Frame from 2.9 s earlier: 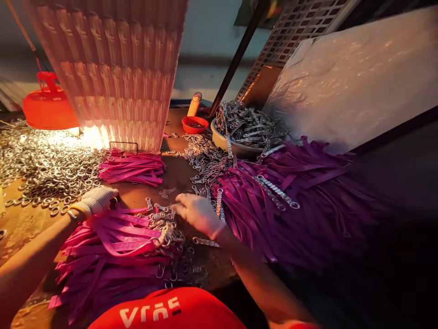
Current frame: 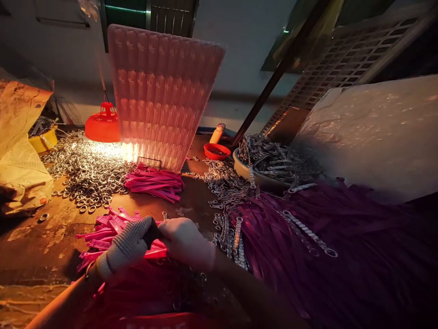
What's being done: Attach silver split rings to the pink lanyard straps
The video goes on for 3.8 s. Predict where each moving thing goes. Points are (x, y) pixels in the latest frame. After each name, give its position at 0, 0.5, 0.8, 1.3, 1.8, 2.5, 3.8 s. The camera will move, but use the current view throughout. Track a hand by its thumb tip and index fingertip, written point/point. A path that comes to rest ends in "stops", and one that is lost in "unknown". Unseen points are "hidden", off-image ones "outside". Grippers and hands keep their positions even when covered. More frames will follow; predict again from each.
pink lanyard strap with metal clasp: (140, 254) (121, 258) (124, 255) hidden hidden hidden hidden
pink lanyard strap with metal clasp: hidden hidden hidden (155, 218) (144, 238) (120, 260) hidden
left hand: (153, 239)/(155, 236) (159, 226)/(156, 227) (168, 205)/(167, 210) (172, 204)/(168, 209) (158, 232)/(158, 235) (151, 231)/(155, 235) (152, 216)/(148, 228)
right hand: (158, 236)/(164, 239) (160, 226)/(163, 228) (176, 206)/(178, 218) (179, 207)/(174, 205) (165, 224)/(162, 223) (161, 237)/(165, 233) (184, 206)/(182, 205)

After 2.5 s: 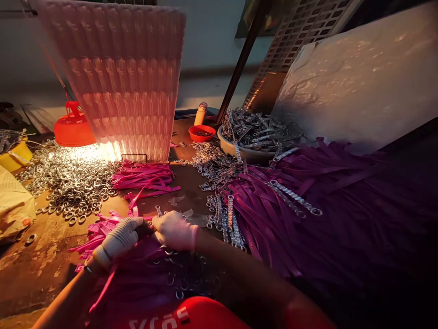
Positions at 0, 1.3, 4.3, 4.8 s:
left hand: (143, 231)/(147, 235) (138, 218)/(138, 230) unknown
right hand: (154, 235)/(158, 230) (174, 199)/(172, 198) unknown

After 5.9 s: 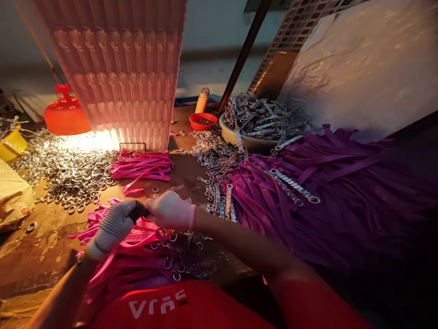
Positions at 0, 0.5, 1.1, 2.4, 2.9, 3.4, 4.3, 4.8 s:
pink lanyard strap with metal clasp: hidden hidden hidden hidden (127, 232) (140, 242) (134, 215) hidden
left hand: (137, 212)/(143, 213) (126, 198)/(140, 204) (138, 217)/(137, 227) unknown
right hand: (145, 218)/(151, 210) (199, 181)/(199, 180) (194, 184)/(191, 183) (184, 193)/(181, 191) (157, 205)/(150, 203) (148, 223)/(145, 221) (160, 223)/(167, 217) (173, 155)/(175, 150)

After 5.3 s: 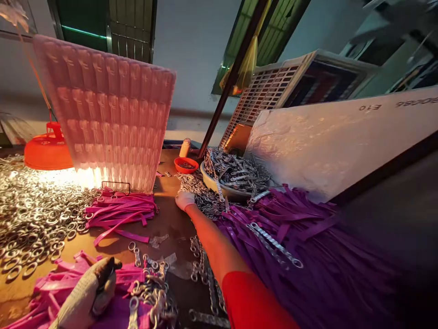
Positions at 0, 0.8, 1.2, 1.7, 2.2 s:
small bunch of silver split rings: hidden (171, 234) (147, 274) (114, 303) (124, 301)
left hand: (113, 260)/(115, 276) (111, 281)/(124, 290) (116, 311)/(126, 310) (109, 321)/(115, 327) outside
right hand: (176, 199)/(179, 195) (172, 235)/(168, 233) (149, 279)/(143, 268) (121, 316)/(110, 298) (128, 310)/(117, 296)

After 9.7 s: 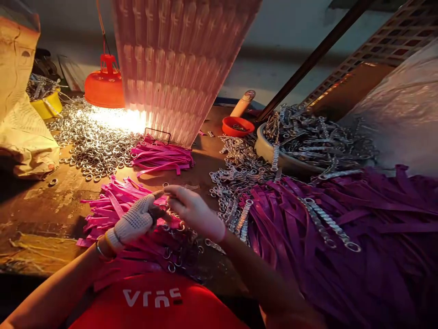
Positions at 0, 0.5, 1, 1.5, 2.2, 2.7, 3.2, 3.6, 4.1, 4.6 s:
small bunch of silver split rings: (166, 190) (173, 203) (167, 198) (186, 183) (190, 198) (173, 211) (184, 211) (180, 208) (159, 208) (164, 206)
left hand: (163, 215)/(166, 195) (179, 213)/(175, 223) (164, 208)/(162, 208) (175, 180)/(176, 182) (138, 210)/(144, 208) (113, 263)/(123, 259) (92, 206)/(102, 203) (159, 202)/(161, 204) (153, 211)/(152, 223) (155, 219)/(159, 224)
right hand: (168, 199)/(161, 192) (176, 214)/(168, 199) (169, 205)/(169, 212) (187, 183)/(185, 189) (194, 196)/(189, 194) (176, 211)/(171, 207) (188, 213)/(182, 206) (183, 212)/(176, 203) (164, 212)/(159, 209) (165, 213)/(163, 200)

